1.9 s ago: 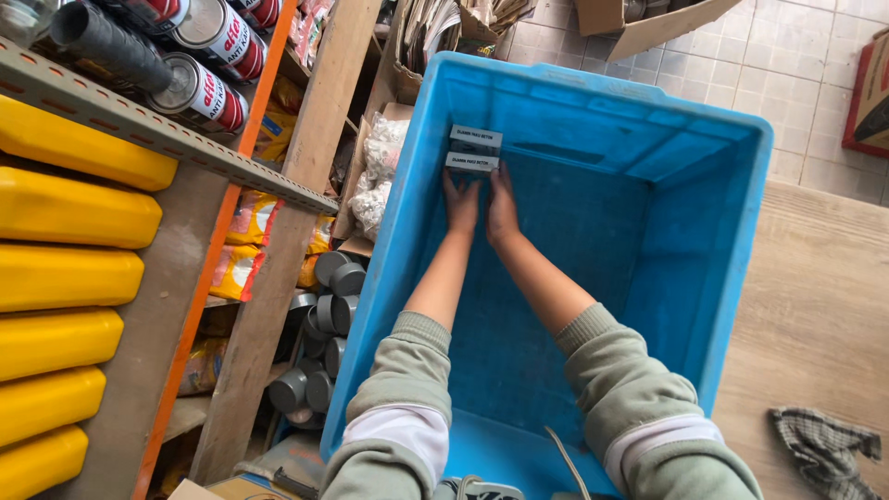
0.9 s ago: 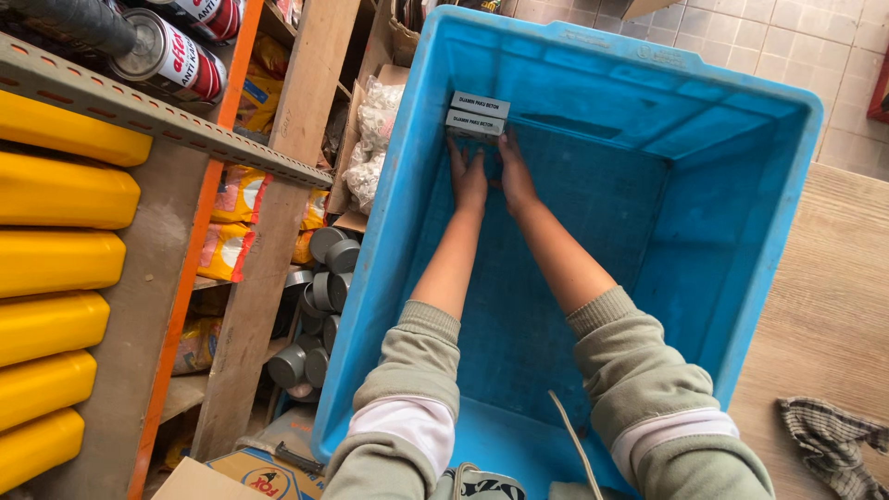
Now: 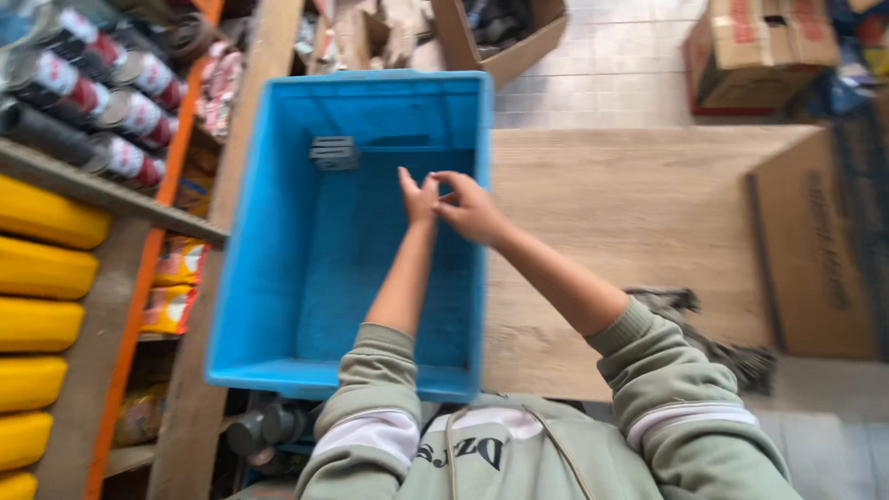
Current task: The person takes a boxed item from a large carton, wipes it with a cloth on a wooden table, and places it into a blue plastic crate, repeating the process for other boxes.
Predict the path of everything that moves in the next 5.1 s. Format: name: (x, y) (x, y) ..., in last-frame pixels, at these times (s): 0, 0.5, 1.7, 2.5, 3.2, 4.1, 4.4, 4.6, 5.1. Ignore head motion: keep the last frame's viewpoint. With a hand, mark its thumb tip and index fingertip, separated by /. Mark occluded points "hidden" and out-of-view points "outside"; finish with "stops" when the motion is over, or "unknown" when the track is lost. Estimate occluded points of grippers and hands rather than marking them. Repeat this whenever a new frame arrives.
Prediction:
white cable clip box: hidden hidden outside outside (601, 313) (588, 311) (589, 305) stops
checkered cloth: (702, 340) (702, 340) (702, 340) (702, 340) (698, 340) (665, 331) (666, 339) stops
left hand: (436, 159)/(390, 149) outside outside outside (609, 343)/(603, 279) (600, 340)/(598, 275) (599, 341)/(595, 277) (598, 340)/(596, 272) (598, 339)/(588, 265)
right hand: (425, 206)/(420, 166) outside outside outside (636, 322)/(622, 311) (593, 316)/(581, 282) (602, 334)/(585, 300) (589, 326)/(578, 289) (586, 344)/(570, 310)

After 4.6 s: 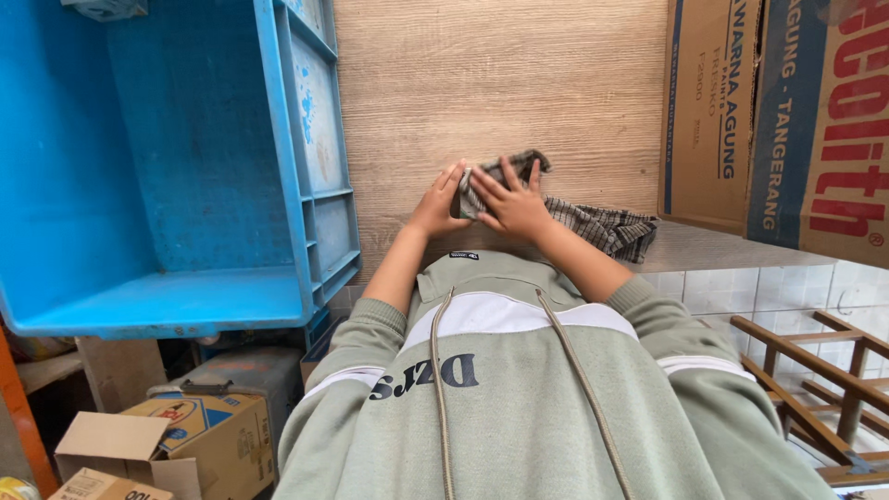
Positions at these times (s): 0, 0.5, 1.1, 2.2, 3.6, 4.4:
white cable clip box: (469, 193) (472, 189) (465, 189) (475, 185) (486, 176) (494, 189)
checkered cloth: (563, 212) (562, 220) (559, 212) (589, 203) (569, 212) (586, 212)
left hand: (481, 230)/(478, 152) (480, 229)/(467, 145) (476, 231)/(461, 147) (483, 226)/(474, 144) (496, 224)/(489, 129) (492, 233)/(515, 147)
right hand: (468, 218)/(455, 177) (464, 239)/(446, 203) (463, 227)/(445, 191) (539, 195)/(515, 175) (506, 218)/(472, 208) (539, 177)/(509, 147)

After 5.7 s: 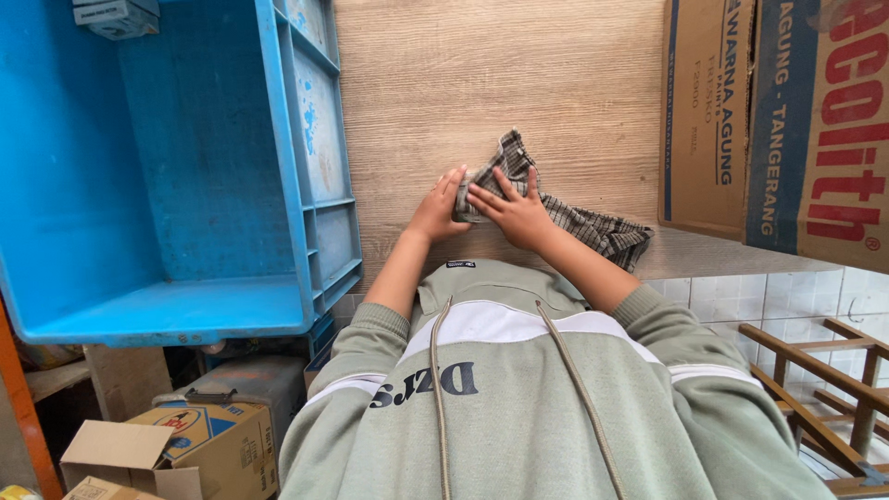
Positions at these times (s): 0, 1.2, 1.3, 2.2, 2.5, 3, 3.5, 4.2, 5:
white cable clip box: (467, 194) (463, 186) (463, 184) (478, 185) (480, 193) (480, 194) (491, 193) (474, 197) (471, 204)
checkered cloth: (558, 212) (553, 216) (553, 214) (554, 204) (568, 209) (571, 215) (578, 216) (554, 218) (557, 211)
left hand: (478, 234)/(477, 161) (478, 230)/(467, 151) (479, 230)/(467, 152) (493, 227)/(475, 138) (495, 232)/(478, 139) (495, 230)/(477, 137) (496, 233)/(497, 146) (481, 237)/(472, 154) (484, 238)/(461, 161)
right hand: (498, 215)/(459, 197) (487, 238)/(449, 218) (500, 236)/(452, 215) (501, 215)/(466, 189) (499, 199)/(466, 179) (502, 199)/(464, 175) (519, 192)/(483, 149) (503, 241)/(465, 221) (498, 232)/(469, 177)

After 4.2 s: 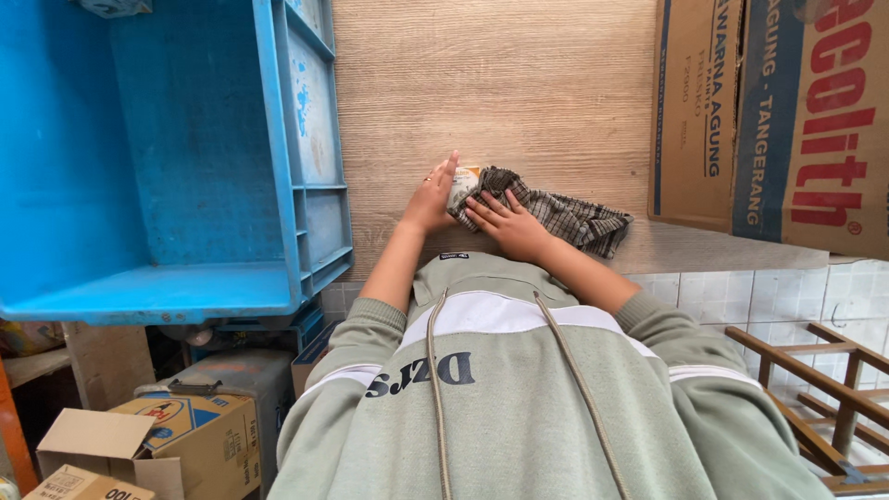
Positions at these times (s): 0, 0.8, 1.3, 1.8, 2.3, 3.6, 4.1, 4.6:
white cable clip box: (465, 187) (463, 193) (476, 184) (480, 177) (381, 165) (93, 39) (80, 11) (67, 6)
checkered cloth: (545, 212) (547, 206) (579, 205) (571, 208) stops
left hand: (471, 228)/(464, 144) (475, 229)/(453, 150) (511, 203)/(436, 162) (500, 207)/(459, 166) (336, 224)/(307, 179) (61, 29)/(40, 29) (54, 5)/(34, 1) (57, 5)/outside
right hand: (493, 232)/(456, 210) (489, 224)/(460, 168) (519, 226)/(518, 176) (493, 225)/(498, 182) (424, 145)/(406, 127) (61, 16)/(106, 26) (56, 2)/outside outside

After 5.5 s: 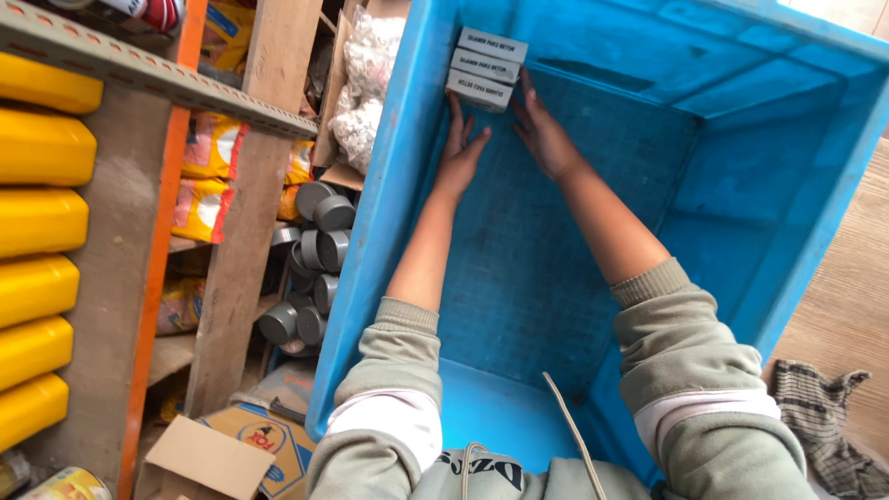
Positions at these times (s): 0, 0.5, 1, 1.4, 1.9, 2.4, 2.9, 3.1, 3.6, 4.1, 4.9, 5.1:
white cable clip box: (479, 90) (497, 104) (495, 106) (498, 106) (497, 115) stops
left hand: (501, 112)/(451, 65) (519, 127)/(467, 76) (530, 132)/(464, 81) (532, 133)/(463, 85) (550, 143)/(495, 130) outside outside outside outside outside unknown
right hand: (525, 74)/(513, 46) (538, 96)/(534, 61) (526, 95)/(524, 54) (528, 90)/(532, 51) (539, 144)/(572, 121) outside outside outside outside outside outside outside

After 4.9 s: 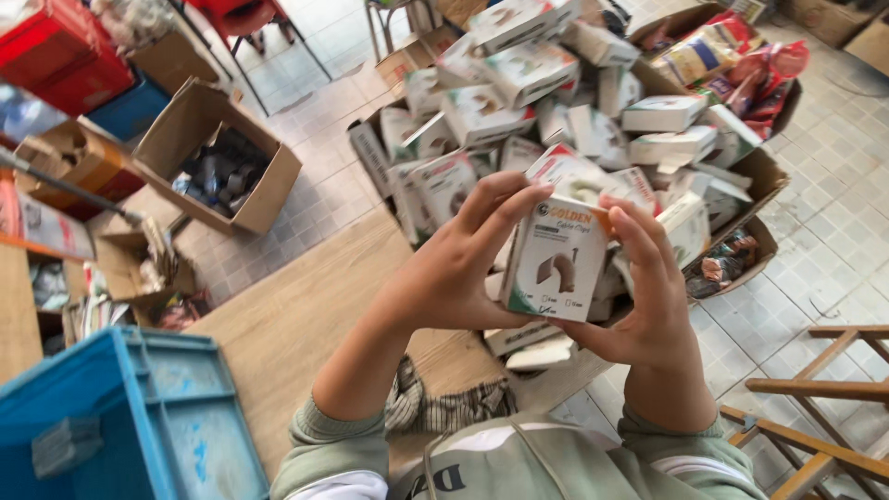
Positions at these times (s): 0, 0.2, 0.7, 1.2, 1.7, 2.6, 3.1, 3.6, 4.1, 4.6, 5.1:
white cable clip box: (557, 260) (460, 345) (328, 440) (340, 447) (350, 441) (356, 433) (362, 432) (358, 434) (358, 434) (355, 435) (352, 438)
left hand: (551, 320)/(545, 195) (467, 404)/(426, 290) (354, 470)/(306, 417) (365, 471)/(324, 419) (372, 467)/(341, 411) (374, 467)/(346, 410) (376, 462)/(351, 406) (376, 463)/(349, 406) (377, 460)/(348, 406) (371, 463)/(349, 409) (370, 466)/(345, 409)
right hand: (559, 322)/(617, 221) (486, 399)/(506, 302) (353, 465)/(317, 414) (386, 431)/(363, 424) (370, 471)/(343, 449) (373, 434)/(355, 411) (352, 426)/(338, 426) (351, 451)/(338, 414) (353, 455)/(342, 413) (347, 460)/(335, 417) (344, 463)/(331, 419)

